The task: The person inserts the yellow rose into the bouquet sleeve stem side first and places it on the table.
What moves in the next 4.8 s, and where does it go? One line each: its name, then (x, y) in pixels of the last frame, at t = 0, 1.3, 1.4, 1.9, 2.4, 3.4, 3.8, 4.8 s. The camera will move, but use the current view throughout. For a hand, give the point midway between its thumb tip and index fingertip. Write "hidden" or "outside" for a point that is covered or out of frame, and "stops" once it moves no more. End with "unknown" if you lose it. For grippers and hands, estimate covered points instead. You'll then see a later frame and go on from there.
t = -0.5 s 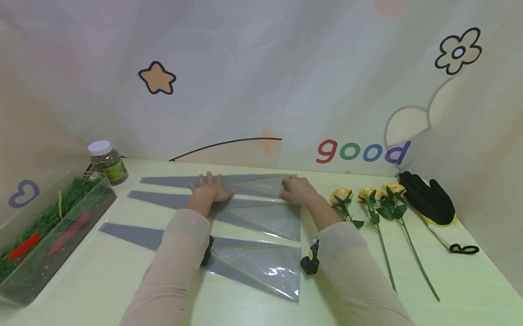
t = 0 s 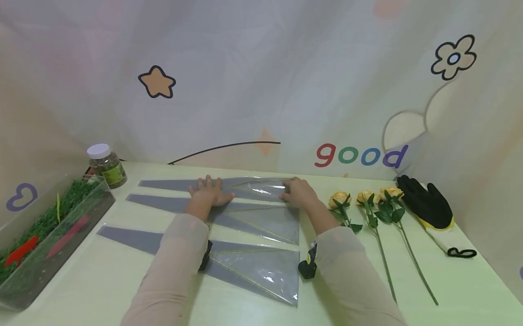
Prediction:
right hand: (283, 187) (292, 189) (292, 189) (294, 180) (296, 183) stops

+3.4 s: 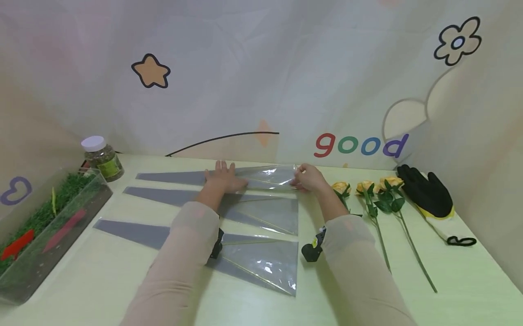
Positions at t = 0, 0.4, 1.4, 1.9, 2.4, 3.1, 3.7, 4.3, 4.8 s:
grey and clear bouquet sleeve: (245, 177) (234, 176) (233, 177) stops
yellow rose with stem: (348, 211) (348, 211) (348, 211) (348, 211) (358, 223) (358, 218) (358, 199) (375, 165) (384, 150)
left hand: (245, 170) (280, 171) stops
right hand: (296, 174) (296, 174) (298, 173) (327, 175) (346, 208) (347, 206) (344, 185) (363, 152) (376, 141)

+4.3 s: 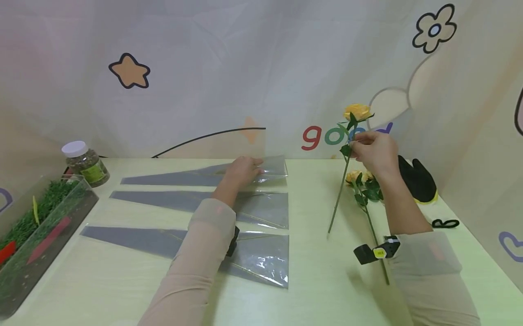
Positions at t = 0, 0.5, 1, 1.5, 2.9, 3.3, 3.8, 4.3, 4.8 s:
yellow rose with stem: (348, 154) (357, 139) (358, 139) (352, 148) (313, 153) (304, 155) (298, 157) stops
right hand: (348, 143) (359, 132) (364, 133) (357, 145) (319, 150) (310, 152) (304, 154) stops

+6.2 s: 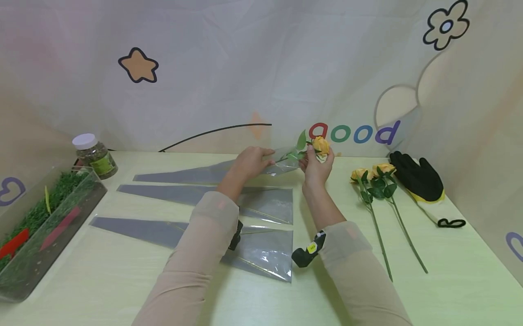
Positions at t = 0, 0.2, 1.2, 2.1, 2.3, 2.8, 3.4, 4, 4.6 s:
yellow rose with stem: (293, 155) (291, 155) (284, 155) (281, 154) (281, 154) (280, 153) (277, 153) stops
right hand: (318, 146) (319, 144) (312, 148) (304, 150) (303, 151) (303, 151) (300, 150) (291, 154) (287, 157)

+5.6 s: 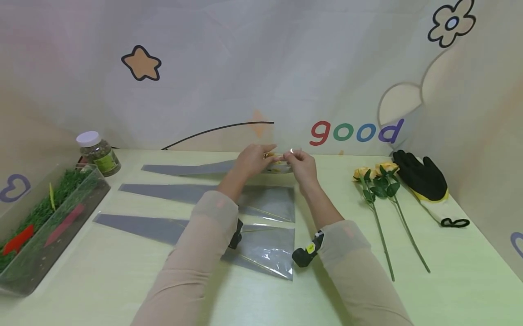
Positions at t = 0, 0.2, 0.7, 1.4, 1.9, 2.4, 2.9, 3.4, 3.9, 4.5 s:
grey and clear bouquet sleeve: (229, 167) (219, 167) (244, 163) (240, 163) (237, 164) (234, 164) stops
grey and clear bouquet sleeve: (244, 199) (244, 199) (244, 199) (244, 199) (244, 199) (244, 199) (244, 199) (244, 199) (226, 197) (229, 197)
yellow rose with stem: (270, 157) (265, 158) (258, 158) (253, 159) (249, 160) stops
left hand: (279, 153) (266, 153) (252, 158) (247, 157) (244, 159) (243, 156) (222, 169) (207, 186) (201, 189) (204, 191)
right hand: (286, 155) (287, 155) (288, 155) (294, 156) (294, 161) (296, 160) (290, 181) (289, 197) (288, 202) (291, 205)

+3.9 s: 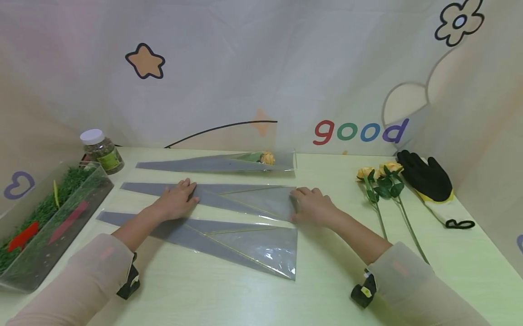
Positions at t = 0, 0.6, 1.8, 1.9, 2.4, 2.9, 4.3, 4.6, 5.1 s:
right hand: (291, 202) (294, 204) (297, 188) (299, 187) (301, 186) (299, 190) stops

